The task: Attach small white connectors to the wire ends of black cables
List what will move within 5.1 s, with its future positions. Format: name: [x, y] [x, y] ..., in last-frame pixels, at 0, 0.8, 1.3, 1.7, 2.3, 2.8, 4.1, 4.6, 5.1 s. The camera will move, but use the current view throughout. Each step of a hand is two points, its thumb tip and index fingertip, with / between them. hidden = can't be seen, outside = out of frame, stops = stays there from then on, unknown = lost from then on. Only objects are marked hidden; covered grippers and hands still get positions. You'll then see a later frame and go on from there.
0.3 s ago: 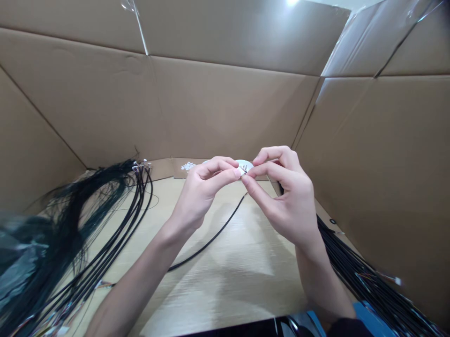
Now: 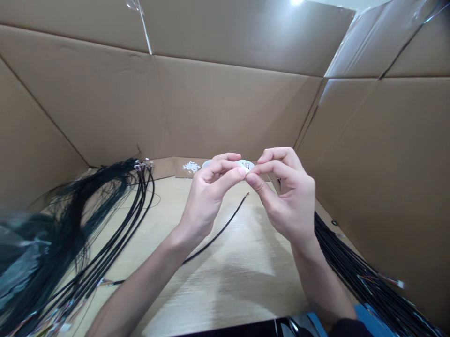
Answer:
black cable with loose coloured wire ends: [280, 185] [293, 207] [298, 213] [302, 213] [306, 217] [299, 219] [300, 219] [282, 231] [276, 228]
black cable with fitted white connector: [191, 257] [187, 260] [248, 196] [256, 205] [259, 209] [248, 200] [240, 184] [190, 243] [190, 243]
small white connector: [245, 170] [282, 144] [293, 143] [304, 146] [306, 150] [296, 147] [292, 146] [248, 184] [244, 182]
left hand: [247, 170]/[247, 175] [251, 205]/[247, 199] [253, 195]/[249, 200] [258, 204]/[253, 215] [259, 208]/[259, 217] [251, 196]/[252, 203] [245, 180]/[245, 184] [237, 164]/[243, 168] [246, 178]/[246, 187]
right hand: [246, 174]/[248, 180] [281, 144]/[281, 158] [270, 156]/[284, 148] [278, 161]/[284, 154] [280, 165]/[287, 157] [281, 162]/[284, 156] [293, 160]/[296, 155] [252, 186]/[257, 186] [237, 185]/[247, 188]

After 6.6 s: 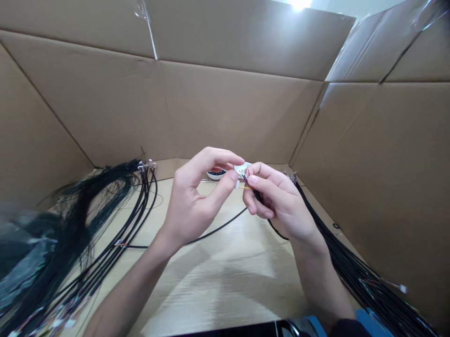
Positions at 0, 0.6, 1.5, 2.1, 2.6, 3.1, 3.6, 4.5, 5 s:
black cable with loose coloured wire ends: [274, 228] [275, 227] [269, 206] [268, 206] [271, 212] [276, 216] [281, 218] [272, 208] [266, 197]
small white connector: [237, 183] [246, 169] [237, 176] [231, 181] [239, 166] [254, 156] [251, 162] stops
left hand: [238, 172]/[246, 169] [242, 172]/[246, 176] [238, 175]/[233, 172] [229, 179]/[217, 173] [236, 172]/[230, 174] [237, 167]/[231, 177] [230, 163]/[215, 164] [242, 176]/[245, 180] [239, 177]/[240, 181]
right hand: [246, 174]/[247, 185] [251, 168]/[251, 177] [240, 174]/[244, 180] [237, 186]/[244, 183] [240, 171]/[243, 178] [253, 160]/[253, 169] [252, 163]/[253, 176] [249, 162]/[252, 174] [245, 171]/[249, 183]

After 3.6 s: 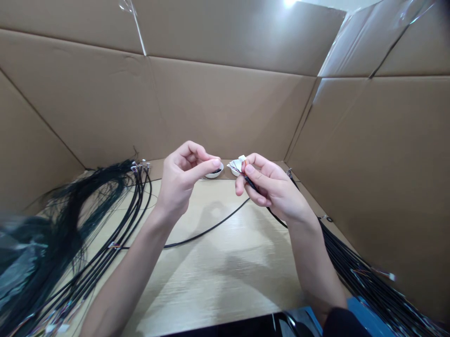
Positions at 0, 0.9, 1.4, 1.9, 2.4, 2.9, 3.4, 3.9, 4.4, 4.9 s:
black cable with loose coloured wire ends: [272, 214] [264, 205] [257, 195] [264, 196] [270, 211] [267, 212] [259, 197] [259, 197] [247, 208] [248, 210]
small white connector: [242, 159] [240, 158] [240, 159] [240, 160] [253, 151] [239, 155] [228, 155] [224, 162] [223, 167] [223, 168]
left hand: [221, 161]/[206, 163] [234, 173]/[236, 178] [230, 175]/[231, 179] [232, 173]/[233, 183] [235, 170]/[239, 176] [238, 171]/[228, 163] [230, 172]/[224, 173] [221, 161]/[219, 156] [225, 170]/[229, 170] [225, 172]/[231, 170]
right hand: [242, 160]/[244, 173] [240, 160]/[243, 172] [236, 169]/[241, 180] [234, 171]/[239, 173] [245, 156]/[247, 162] [239, 165]/[243, 170] [236, 174]/[230, 173] [226, 180]/[226, 184] [231, 178]/[233, 183] [232, 180]/[229, 182]

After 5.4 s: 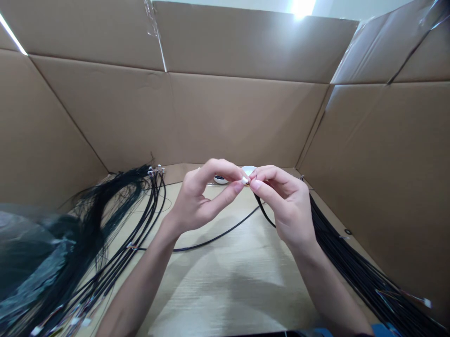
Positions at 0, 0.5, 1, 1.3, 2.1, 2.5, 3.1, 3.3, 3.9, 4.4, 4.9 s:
black cable with loose coloured wire ends: [264, 213] [264, 216] [265, 217] [264, 217] [271, 228] [270, 231] [274, 222] [267, 210] [271, 232] [275, 232] [276, 233]
small white connector: [244, 181] [245, 184] [241, 182] [242, 183] [245, 184] [244, 189] [251, 194] [253, 195] [250, 192] stops
left hand: [241, 188]/[246, 182] [234, 190]/[248, 199] [243, 189]/[243, 184] [240, 189]/[254, 191] [244, 189]/[255, 185] [244, 190]/[254, 192] [250, 194]/[256, 197] [253, 198]/[259, 197] [249, 192]/[256, 201] [249, 187]/[245, 203] [253, 187]/[259, 203]
right hand: [250, 182]/[252, 189] [251, 186]/[252, 194] [248, 185]/[250, 194] [250, 184]/[251, 191] [250, 191]/[249, 195] [247, 193]/[253, 204] [260, 197]/[261, 209] [262, 193]/[262, 209] [246, 200]/[247, 206] [251, 197]/[258, 206] [252, 203]/[264, 212]

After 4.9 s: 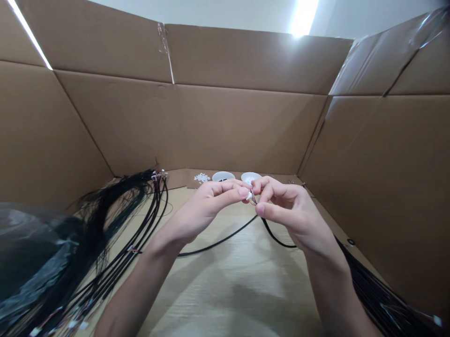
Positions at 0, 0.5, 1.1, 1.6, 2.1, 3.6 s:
black cable with loose coloured wire ends: [274, 237] [272, 232] [273, 231] [273, 228] [279, 230] [302, 213]
black cable with fitted white connector: [201, 250] [201, 250] [201, 250] [201, 250] [201, 250] [202, 222]
small white connector: [250, 196] [252, 195] [255, 192] [254, 188] hidden [318, 168]
left hand: [252, 191]/[258, 207] [253, 190]/[255, 209] [257, 189]/[256, 200] [254, 184]/[258, 193] [257, 184]/[258, 193] [269, 193]/[270, 192]
right hand: [251, 207]/[262, 216] [252, 204]/[262, 213] [254, 199]/[260, 209] [253, 194]/[257, 202] [253, 187]/[258, 190] [294, 169]/[307, 158]

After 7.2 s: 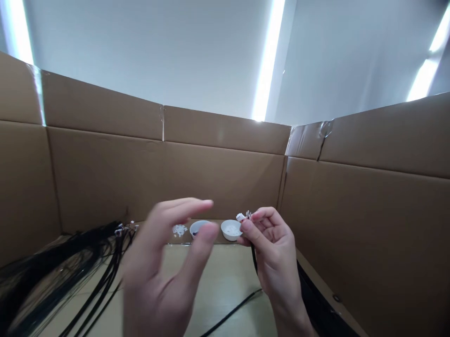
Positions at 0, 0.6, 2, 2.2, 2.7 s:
black cable with loose coloured wire ends: [255, 262] [238, 259] stops
small white connector: [240, 217] [234, 215] [234, 217] stops
left hand: [208, 238]/[211, 220] [230, 214]/[238, 214] [228, 217]/[232, 220] [226, 217]/[231, 222] [224, 216]/[231, 220]
right hand: [241, 220]/[250, 221] [234, 219]/[242, 217] [238, 218]/[249, 210] [236, 219]/[246, 209] [237, 218]/[245, 215]

